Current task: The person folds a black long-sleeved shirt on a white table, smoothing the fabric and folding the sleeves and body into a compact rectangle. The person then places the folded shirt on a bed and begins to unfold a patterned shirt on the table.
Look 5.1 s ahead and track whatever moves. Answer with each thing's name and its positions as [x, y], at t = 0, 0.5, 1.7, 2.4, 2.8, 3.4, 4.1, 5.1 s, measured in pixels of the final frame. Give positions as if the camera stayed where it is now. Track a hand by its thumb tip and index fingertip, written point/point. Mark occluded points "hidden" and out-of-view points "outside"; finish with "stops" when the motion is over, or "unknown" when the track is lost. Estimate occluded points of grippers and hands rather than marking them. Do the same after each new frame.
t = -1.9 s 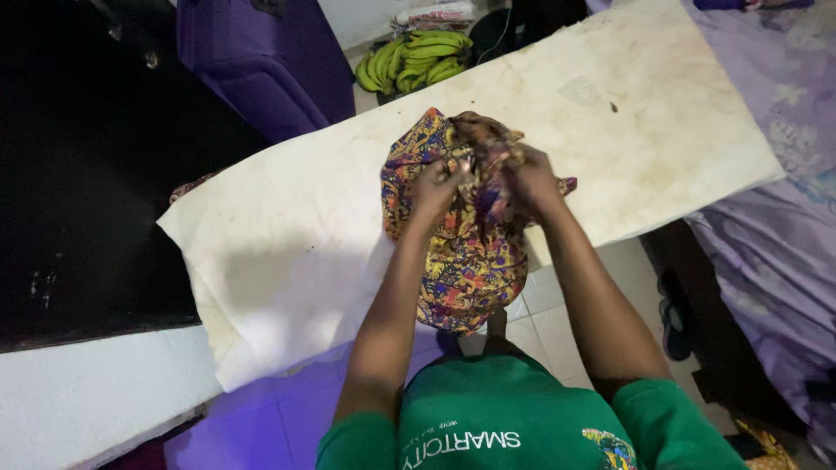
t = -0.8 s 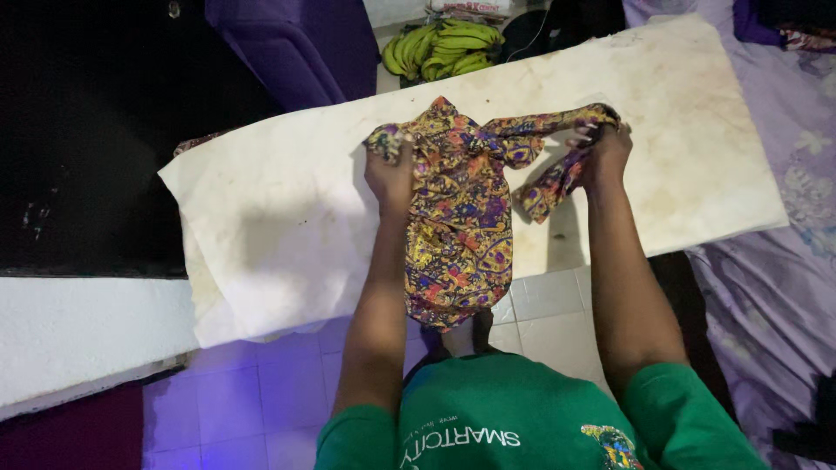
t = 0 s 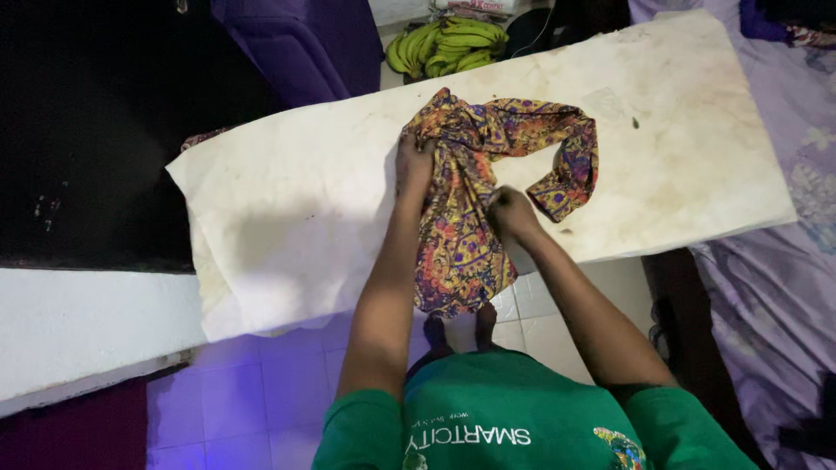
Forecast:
multicolored paisley long-sleeved shirt: [466, 189] [492, 169] [465, 172] [511, 242] [523, 207] [516, 212] [505, 212] [513, 182]
left hand: [433, 141]/[417, 133] [489, 164]/[455, 134] [430, 183]/[425, 188] [492, 239]/[496, 233] [481, 129]/[480, 128] [515, 163]/[545, 121] [477, 124]/[497, 132] [499, 113]/[479, 110]
right hand: [482, 203]/[487, 200] [540, 141]/[533, 134] [481, 152]/[481, 119] [535, 247]/[530, 230] [590, 135]/[592, 123] [555, 148]/[554, 150] [588, 166]/[585, 161] [593, 134]/[600, 121]

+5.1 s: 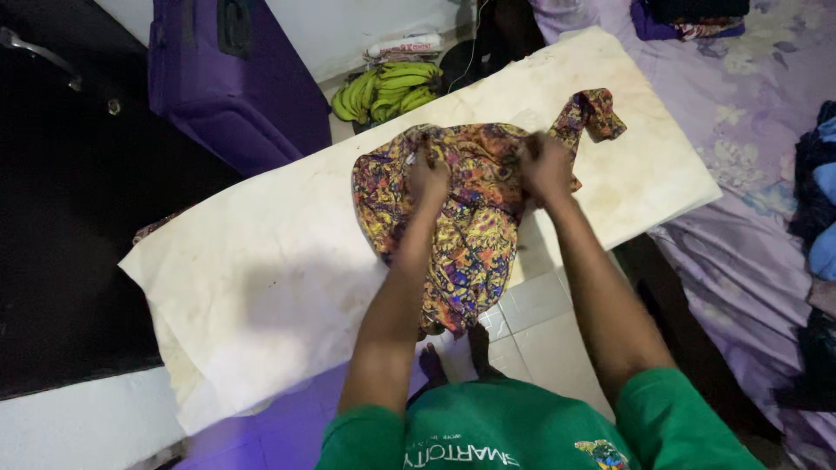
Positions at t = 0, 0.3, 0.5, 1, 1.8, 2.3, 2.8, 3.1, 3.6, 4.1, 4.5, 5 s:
multicolored paisley long-sleeved shirt: [464, 209] [454, 206] [458, 204] [457, 198] [461, 192] [470, 193] [468, 190] [484, 205] [501, 199] [511, 201] [510, 203] [505, 196]
left hand: [436, 148]/[419, 147] [486, 183]/[470, 197] [450, 163]/[452, 177] [410, 152]/[398, 140] [410, 184]/[401, 170] [483, 210]/[481, 179] [507, 273]/[504, 245] [452, 211]/[449, 208] [406, 206]/[388, 196] [437, 259]/[422, 246] [404, 162]/[399, 154] [424, 277]/[414, 267]
right hand: [525, 151]/[529, 139] [486, 203]/[486, 200] [503, 195]/[509, 179] [576, 117]/[583, 94] [535, 160]/[521, 153] [537, 136]/[535, 147] [501, 208]/[508, 187] [545, 195]/[556, 191] [428, 257]/[425, 219] [470, 165]/[468, 174] [495, 152]/[515, 146] [421, 223]/[399, 208]

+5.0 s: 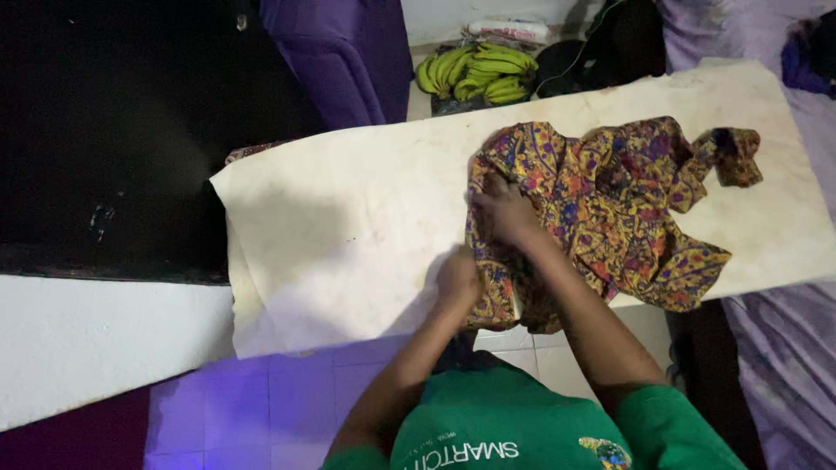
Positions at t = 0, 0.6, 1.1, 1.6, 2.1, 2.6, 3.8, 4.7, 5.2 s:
multicolored paisley long-sleeved shirt: [588, 215] [583, 217] [577, 221] [570, 230] [537, 239] [528, 225] [554, 220] [557, 213] [568, 213]
left hand: [477, 271]/[469, 259] [411, 192]/[393, 171] [384, 180]/[378, 178] [347, 246]/[342, 230] [287, 210]/[272, 194] [284, 223]/[274, 219] [424, 186]/[417, 181] [418, 215]/[423, 183] [401, 201]/[389, 174]
right hand: [491, 218]/[474, 196] [509, 148]/[513, 133] [404, 235]/[399, 215] [407, 222]/[420, 214] [394, 203]/[396, 188] [303, 258]/[301, 234] [401, 247]/[400, 242] [428, 206]/[443, 178] [422, 218]/[442, 190]

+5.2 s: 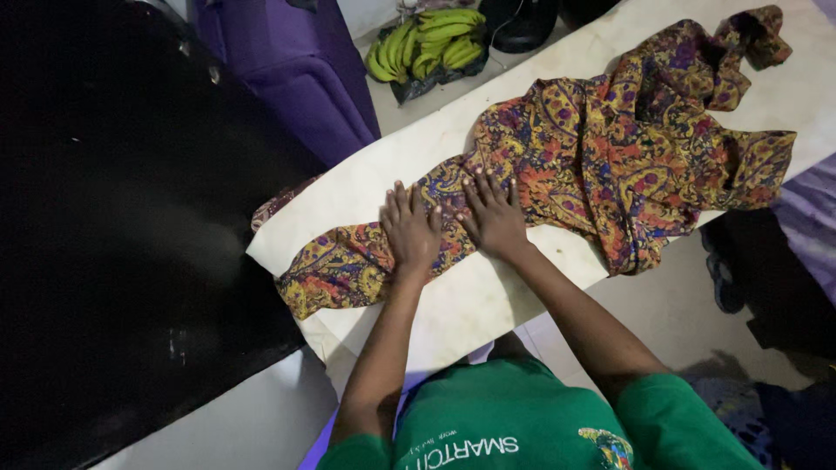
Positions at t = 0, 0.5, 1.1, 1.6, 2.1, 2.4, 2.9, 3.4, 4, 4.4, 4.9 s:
multicolored paisley long-sleeved shirt: [607, 154] [600, 158] [588, 180] [592, 172] [580, 167] [571, 171] [575, 173] [563, 184] [559, 175] [563, 171] [564, 169]
left hand: [436, 207]/[413, 185] [454, 192]/[450, 180] [532, 206]/[525, 177] [525, 207]/[514, 190] [566, 244]/[549, 242] [533, 238]/[531, 234] [537, 208]/[540, 202] [487, 187]/[474, 172] [525, 261]/[491, 237] [494, 202]/[474, 189] [544, 213]/[537, 188]
right hand: [462, 214]/[470, 180] [493, 198]/[505, 167] [611, 173]/[612, 172] [621, 107]/[637, 94] [578, 237]/[574, 213] [607, 189]/[611, 178] [552, 240]/[567, 218] [547, 295]/[558, 293] [531, 218]/[524, 195] [527, 224]/[521, 197] [580, 189]/[593, 166]

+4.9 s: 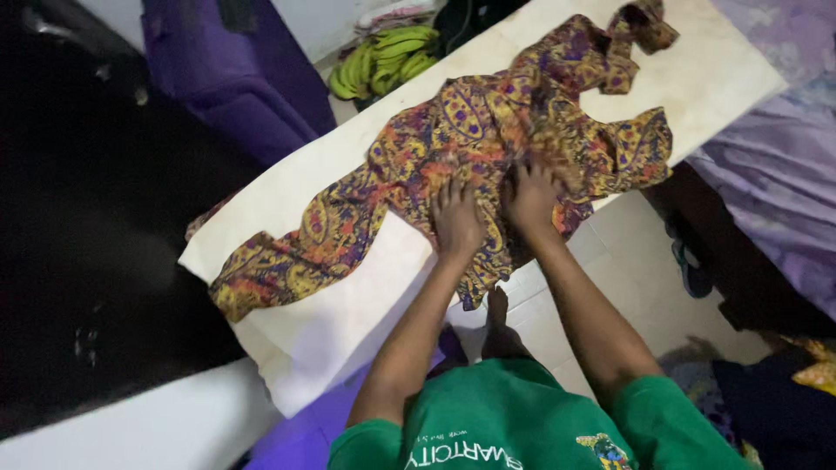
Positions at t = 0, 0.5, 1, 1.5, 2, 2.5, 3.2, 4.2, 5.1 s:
multicolored paisley long-sleeved shirt: [490, 159] [454, 194] [465, 191] [455, 199] [457, 194] [463, 186] [460, 173] [447, 175] [473, 158]
left hand: [472, 202]/[464, 179] [519, 141]/[510, 112] [469, 118]/[479, 95] [449, 106]/[453, 111] [501, 83]/[499, 59] [508, 39]/[500, 32] [553, 69]/[555, 57] [551, 9]/[541, 19] [633, 55]/[635, 32]
right hand: [509, 179]/[518, 156] [526, 190]/[532, 178] [561, 111]/[559, 86] [548, 158]/[555, 157] [547, 90]/[543, 79] [549, 110]/[537, 101] [615, 44]/[620, 32] [669, 28]/[668, 37] outside/[730, 14]

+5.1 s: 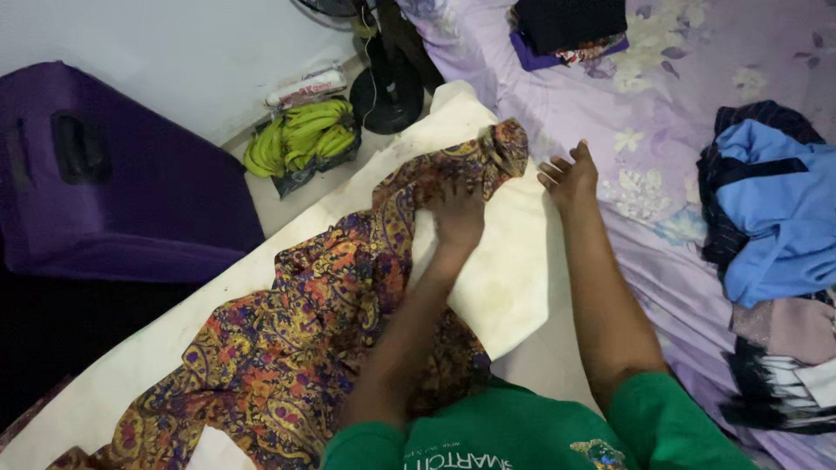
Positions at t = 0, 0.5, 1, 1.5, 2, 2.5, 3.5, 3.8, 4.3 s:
multicolored paisley long-sleeved shirt: [327, 320] [334, 312] [313, 337] [311, 349] [324, 333] [318, 337] [341, 328] stops
left hand: [478, 202]/[479, 179] [465, 182]/[463, 174] [398, 163]/[397, 158] [337, 194]/[327, 186] [379, 292]/[360, 272] [377, 321]/[358, 319] [401, 291]/[389, 280] [377, 293]/[377, 285] [418, 339]/[383, 318]
right hand: [582, 144]/[570, 150] [555, 128]/[560, 121] [459, 200]/[451, 179] [409, 244]/[402, 237] [399, 265]/[400, 248] [395, 298]/[410, 290] [420, 245]/[423, 245] [437, 239]/[442, 241] [430, 277]/[436, 262]

